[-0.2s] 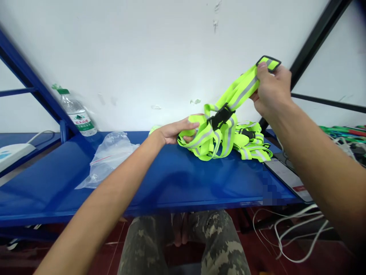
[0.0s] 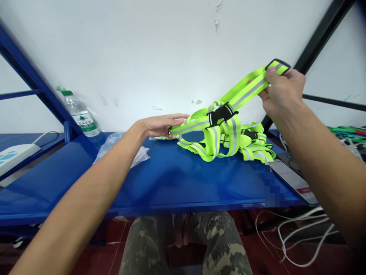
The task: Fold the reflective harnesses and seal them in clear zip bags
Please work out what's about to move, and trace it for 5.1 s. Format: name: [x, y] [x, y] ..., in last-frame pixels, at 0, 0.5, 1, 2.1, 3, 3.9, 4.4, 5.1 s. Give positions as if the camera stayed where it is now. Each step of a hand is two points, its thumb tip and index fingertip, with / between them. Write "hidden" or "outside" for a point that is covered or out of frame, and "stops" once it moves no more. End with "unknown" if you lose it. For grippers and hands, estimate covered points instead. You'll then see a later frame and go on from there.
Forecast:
neon yellow reflective harness: [218, 122] [205, 103] [185, 118] [217, 114] [208, 48] [206, 153] [206, 152] [204, 149]
left hand: [185, 130]/[191, 121] [158, 86]/[157, 88] [161, 71]/[157, 73] [209, 135]/[202, 124] [179, 34]/[178, 54] [217, 169]/[214, 155] [211, 166]/[212, 154] [204, 162]/[207, 152]
right hand: [270, 71]/[277, 68] [273, 76]/[277, 70] [231, 134]/[234, 132] [234, 93]/[235, 90] [264, 37]/[250, 36] [233, 156]/[237, 155] [227, 157]/[230, 157] [227, 155]/[228, 156]

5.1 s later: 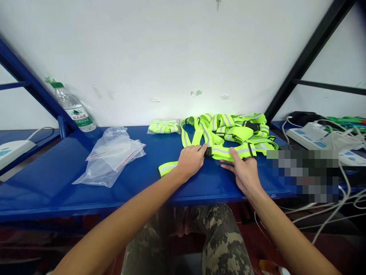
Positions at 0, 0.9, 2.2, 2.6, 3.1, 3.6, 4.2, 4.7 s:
neon yellow reflective harness: [204, 142] [199, 138] [195, 139] [198, 137] stops
left hand: [204, 156]/[207, 145] [202, 157]/[200, 135] [170, 169]/[163, 162] [188, 142]/[184, 132] [207, 149]/[209, 145] [206, 156]/[208, 141] [208, 162]/[206, 146] [205, 161]/[202, 146]
right hand: [227, 148]/[229, 149] [209, 152]/[202, 150] [195, 160]/[189, 151] [198, 158]/[191, 151] [199, 160]/[194, 159] [207, 154]/[210, 144] [212, 163]/[205, 152] [213, 161]/[203, 150]

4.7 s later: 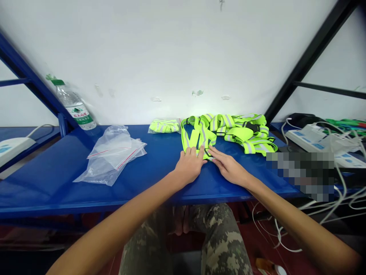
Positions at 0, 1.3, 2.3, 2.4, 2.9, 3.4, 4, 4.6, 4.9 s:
left hand: [206, 161]/[203, 147] [214, 165]/[206, 157] [210, 158]/[201, 154] [210, 157]/[202, 154] [213, 161]/[204, 154] [211, 158]/[203, 157] [202, 144]/[198, 154] [200, 145]/[196, 152] [195, 143]/[194, 143]
right hand: [213, 161]/[204, 150] [212, 163]/[205, 154] [206, 160]/[205, 155] [206, 160]/[204, 155] [208, 160]/[205, 156] [206, 161]/[205, 155] [204, 145]/[208, 154] [204, 149]/[204, 151] [198, 162]/[197, 150]

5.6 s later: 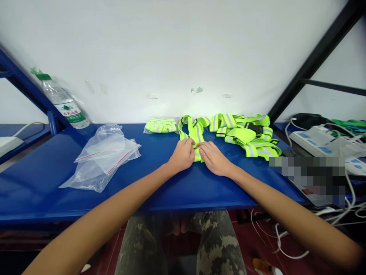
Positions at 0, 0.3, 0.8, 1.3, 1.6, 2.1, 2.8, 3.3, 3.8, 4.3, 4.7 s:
left hand: [192, 146]/[196, 146] [191, 146]/[194, 143] [189, 145]/[191, 143] [196, 141]/[195, 142] [192, 136]/[192, 134] [191, 137]/[191, 130] [187, 133]/[188, 136] [191, 138]/[191, 144] [190, 138]/[188, 142] [188, 131]/[188, 140] [185, 132]/[185, 135]
right hand: [200, 151]/[195, 151] [194, 162]/[194, 148] [195, 160]/[193, 152] [195, 151]/[198, 152] [195, 143]/[198, 150] [193, 137]/[197, 144] [186, 161]/[189, 145] [188, 155]/[188, 147] [190, 158]/[191, 146] [189, 150]/[196, 148] [192, 134]/[196, 148]

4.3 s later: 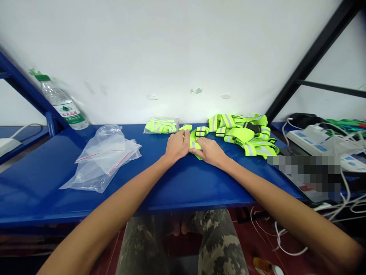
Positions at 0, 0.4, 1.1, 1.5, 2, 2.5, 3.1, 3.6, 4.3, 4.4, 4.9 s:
neon yellow reflective harness: [194, 141] [192, 144] [192, 144] [192, 143] [190, 141] [188, 146] [187, 149] [191, 146] [189, 146] [188, 145] [185, 142]
left hand: [188, 131]/[188, 139] [186, 132]/[186, 134] [186, 134]/[185, 133] [186, 136]/[184, 133] [186, 133]/[186, 135] [184, 132]/[184, 133] [180, 135]/[181, 134] [189, 138]/[188, 137] [186, 137]/[185, 135] [184, 135]/[184, 134] [174, 125]/[173, 123]
right hand: [189, 149]/[196, 147] [192, 134]/[196, 147] [184, 157]/[187, 144] [187, 155]/[189, 145] [188, 144]/[190, 143] [191, 136]/[188, 139] [185, 160]/[184, 143] [187, 153]/[187, 140] [185, 150]/[185, 144] [185, 152]/[184, 139] [185, 146]/[188, 141]

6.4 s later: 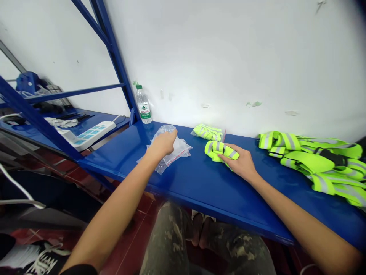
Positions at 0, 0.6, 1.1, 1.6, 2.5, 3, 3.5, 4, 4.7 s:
neon yellow reflective harness: [221, 152] [244, 150] [242, 153] [245, 152] [243, 147] [240, 146] [234, 145] [228, 140] [226, 138]
clear zip bag: [164, 137] [210, 142] [210, 136] [212, 132] [219, 131] [226, 135] [229, 140] stops
left hand: [167, 146]/[176, 133] [226, 142]/[228, 139] [232, 143]/[233, 143] [236, 146]/[237, 143] [233, 149]/[237, 142] [241, 152]/[246, 147] [248, 159]/[247, 144] [234, 151]/[238, 145] [230, 149]/[232, 148]
right hand: [221, 154]/[222, 145] [242, 153]/[241, 145] [236, 153]/[237, 146] [239, 150]/[239, 142] [241, 145]/[244, 140] [240, 146]/[244, 143] [242, 142]/[246, 147] [241, 145]/[243, 145] [240, 149]/[245, 151]

